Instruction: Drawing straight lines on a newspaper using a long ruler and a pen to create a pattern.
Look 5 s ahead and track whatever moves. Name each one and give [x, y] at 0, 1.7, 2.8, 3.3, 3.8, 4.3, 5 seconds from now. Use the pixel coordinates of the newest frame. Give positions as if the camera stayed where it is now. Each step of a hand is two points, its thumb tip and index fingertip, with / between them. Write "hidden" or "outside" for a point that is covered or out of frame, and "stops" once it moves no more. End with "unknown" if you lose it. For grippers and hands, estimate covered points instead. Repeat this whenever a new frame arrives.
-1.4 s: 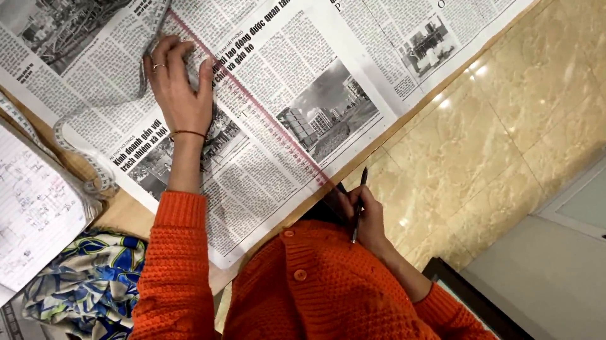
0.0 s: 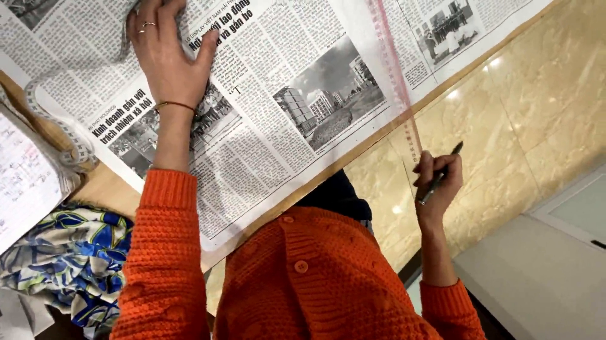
long clear ruler with red markings: [393, 76] [512, 4] [455, 57] [486, 44] [484, 47] [488, 47] [471, 53]
black pen: [440, 175] [541, 27] outside outside outside outside [369, 140]
left hand: [214, 25]/[184, 4] [381, 116]/[376, 108] [320, 146]/[302, 157] unknown
right hand: [426, 153]/[431, 168] [517, 4]/[531, 20] outside outside outside outside [345, 143]/[354, 144]

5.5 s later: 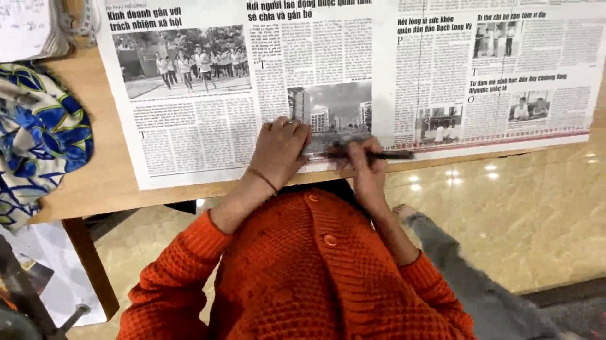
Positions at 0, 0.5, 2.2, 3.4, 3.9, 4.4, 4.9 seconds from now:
long clear ruler with red markings: [450, 144] [442, 176] [297, 76] [296, 67] stops
black pen: [371, 155] [466, 194] [316, 177] [321, 207] stops
left hand: [304, 161]/[304, 144] [330, 199]/[340, 191] unknown
right hand: [352, 141]/[352, 154] [488, 178]/[481, 182] [286, 172]/[304, 177] [291, 202]/[306, 202] [288, 202]/[303, 204] [290, 206]/[301, 205] [299, 202]/[301, 205]

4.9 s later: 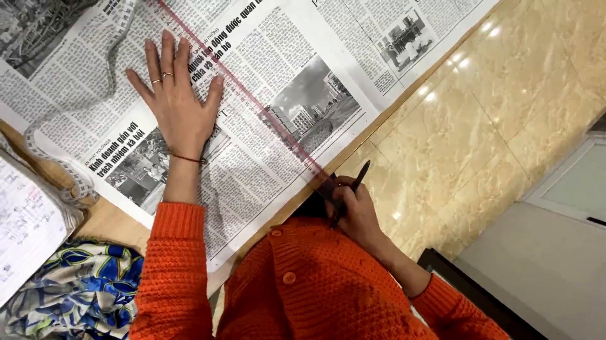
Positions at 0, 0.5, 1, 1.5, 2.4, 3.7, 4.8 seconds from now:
long clear ruler with red markings: [248, 98] [246, 99] [248, 96] [253, 105] [261, 116] [297, 117] [471, 6]
black pen: [350, 193] [353, 194] [352, 192] [356, 193] outside [385, 172] [502, 42]
left hand: [218, 73]/[186, 41] [222, 76]/[183, 39] [222, 74]/[185, 38] [246, 103]/[181, 38] [253, 116]/[187, 41] [322, 127]/[308, 81] outside
right hand: [333, 199]/[336, 202] [328, 203]/[337, 199] [329, 203]/[338, 197] [330, 205]/[337, 186] outside/[176, 11] [364, 175]/[378, 181] [474, 46]/[493, 51]

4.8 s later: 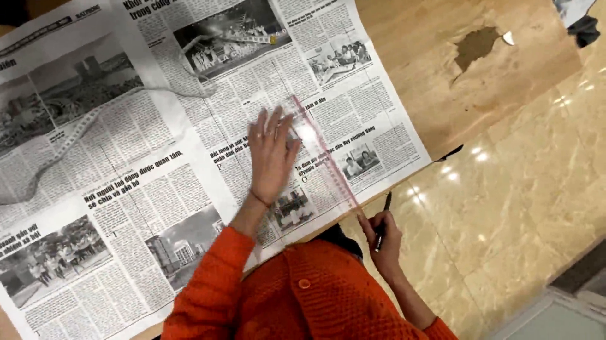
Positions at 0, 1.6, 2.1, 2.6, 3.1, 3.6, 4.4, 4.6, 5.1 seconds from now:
long clear ruler with red markings: [348, 194] [298, 179] [225, 264] [220, 226] [211, 234] [208, 237] [337, 219] [354, 202] [344, 178]
black pen: [383, 221] hidden hidden [288, 191] [272, 217] [272, 224] [371, 234] [386, 230] [384, 214]
left hand: [300, 138]/[292, 118] [283, 173]/[266, 146] [189, 229]/[174, 206] [171, 251]/[157, 226] [169, 252]/[158, 224] [170, 252]/[156, 225] [302, 178]/[270, 142] [325, 154]/[310, 123] [312, 129]/[293, 101]

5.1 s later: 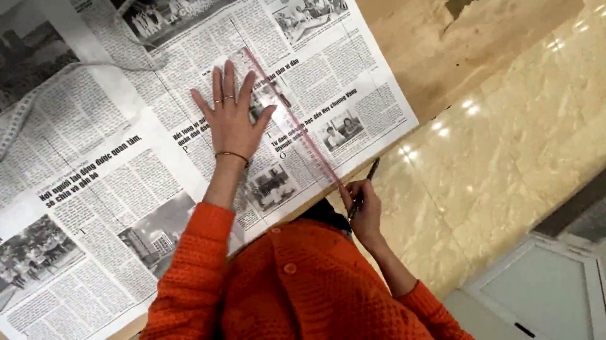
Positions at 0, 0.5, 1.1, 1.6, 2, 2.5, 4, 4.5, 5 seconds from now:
long clear ruler with red markings: [317, 156] [315, 156] [318, 162] [325, 174] [327, 177] [327, 178] [306, 172] [255, 193] [259, 225]
black pen: [363, 190] [360, 193] [362, 194] [363, 196] [365, 195] [286, 52] hidden [313, 226] [299, 260]
left hand: [275, 103]/[251, 71] [274, 102]/[249, 69] [274, 105]/[263, 89] [282, 111]/[267, 97] [281, 112]/[268, 99] [295, 133]/[269, 91] [283, 139]/[249, 95] [213, 178]/[172, 142] [225, 192]/[195, 150]
right hand: [341, 188]/[354, 196] [339, 191]/[350, 198] [342, 192]/[352, 199] [343, 194]/[353, 200] [343, 193]/[354, 198] [265, 56]/[264, 58] unknown

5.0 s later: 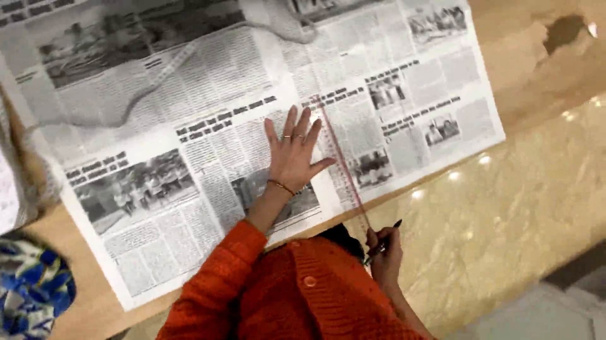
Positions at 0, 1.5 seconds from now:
black pen: [383, 242] [381, 228]
right hand: [371, 232]/[379, 239] [367, 217]/[378, 223]

